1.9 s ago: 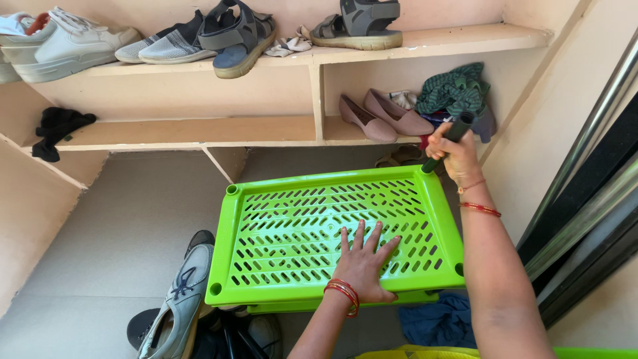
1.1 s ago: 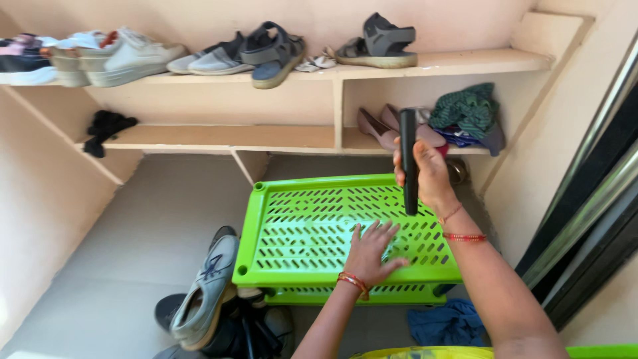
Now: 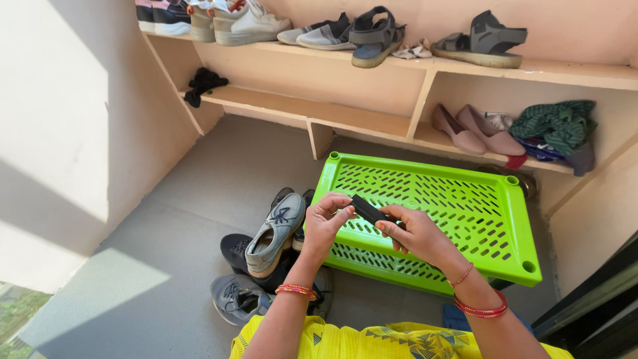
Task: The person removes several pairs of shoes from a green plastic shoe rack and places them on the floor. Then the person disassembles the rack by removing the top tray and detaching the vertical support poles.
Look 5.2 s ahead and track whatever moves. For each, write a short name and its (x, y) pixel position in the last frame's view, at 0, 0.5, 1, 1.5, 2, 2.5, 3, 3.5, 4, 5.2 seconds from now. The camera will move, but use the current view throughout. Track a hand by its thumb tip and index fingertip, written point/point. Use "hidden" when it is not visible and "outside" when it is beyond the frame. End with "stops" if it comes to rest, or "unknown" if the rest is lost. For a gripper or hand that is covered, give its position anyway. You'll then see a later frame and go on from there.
black plastic support pole: (389, 223) (381, 226) (329, 258) (310, 270) (309, 278) (312, 282) hidden hidden hidden hidden
green plastic shoe rack: (424, 211) (424, 211) (424, 211) (424, 211) (424, 211) (424, 211) (422, 211) (438, 209) (440, 204) (446, 204)
left hand: (352, 209)/(353, 205) (337, 196)/(338, 195) (304, 224)/(306, 225) (303, 285)/(303, 264) (308, 279)/(307, 262) (312, 275)/(317, 260) (331, 236)/(329, 224) (344, 249)/(342, 242) (330, 233)/(328, 238) (340, 239)/(340, 237)
right hand: (379, 226)/(375, 221) (363, 223)/(359, 211) (326, 267)/(321, 241) (316, 291)/(312, 263) (317, 298)/(306, 274) (323, 295)/(312, 277) (319, 243)/(316, 238) (322, 252)/(323, 246) (326, 254)/(328, 249) (328, 256)/(329, 253)

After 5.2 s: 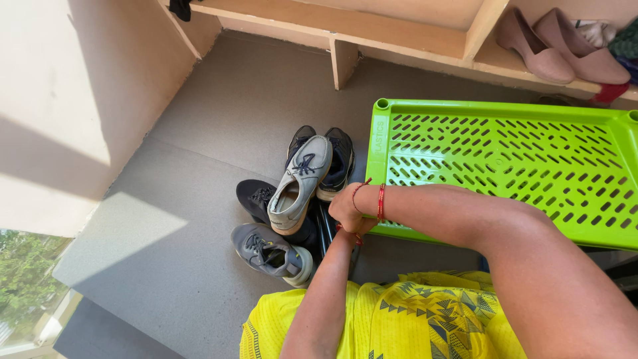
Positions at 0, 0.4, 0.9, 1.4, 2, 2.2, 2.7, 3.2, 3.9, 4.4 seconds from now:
green plastic shoe rack: (508, 167) (501, 164) (504, 168) (506, 200) (524, 210) (524, 205) (526, 204) (523, 201) (503, 189) (472, 171)
left hand: (362, 197)/(362, 194) (360, 206)/(362, 203) (363, 172)/(371, 171) (359, 181)/(354, 163) (385, 169)/(383, 153) (386, 170)/(385, 155) (383, 169)/(380, 153) (380, 170)/(381, 156) (369, 159)/(369, 169) (370, 159)/(353, 166)
right hand: (355, 223)/(355, 218) (352, 219)/(353, 215) (393, 232)/(382, 190) (379, 162)/(380, 160) (366, 161)/(365, 158) (366, 161)/(366, 160) (368, 159)/(364, 157) (360, 166)/(361, 162) (598, 166)/(633, 148) (627, 205)/outside

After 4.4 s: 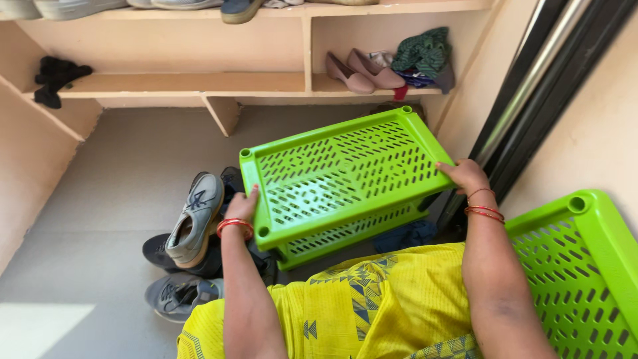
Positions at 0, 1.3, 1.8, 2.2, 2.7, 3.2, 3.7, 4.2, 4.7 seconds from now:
green plastic shoe rack: (345, 173) (327, 169) (330, 166) (331, 165) (333, 170) (332, 170) (330, 165) (329, 166) (325, 179)
left hand: (256, 185)/(248, 196) (430, 219)/(426, 203) (436, 218)/(429, 199) (436, 224)/(430, 198) (436, 224)/(431, 207) (431, 225)/(431, 208) (430, 214)/(429, 201) (409, 235)/(406, 215) (366, 214)/(365, 203)
right hand: (436, 166)/(451, 171) (421, 188)/(419, 202) (426, 186)/(421, 194) (426, 186)/(421, 196) (425, 188)/(424, 201) (423, 191)/(427, 198) (428, 185)/(433, 198) (436, 144)/(431, 157) (426, 140)/(421, 141)

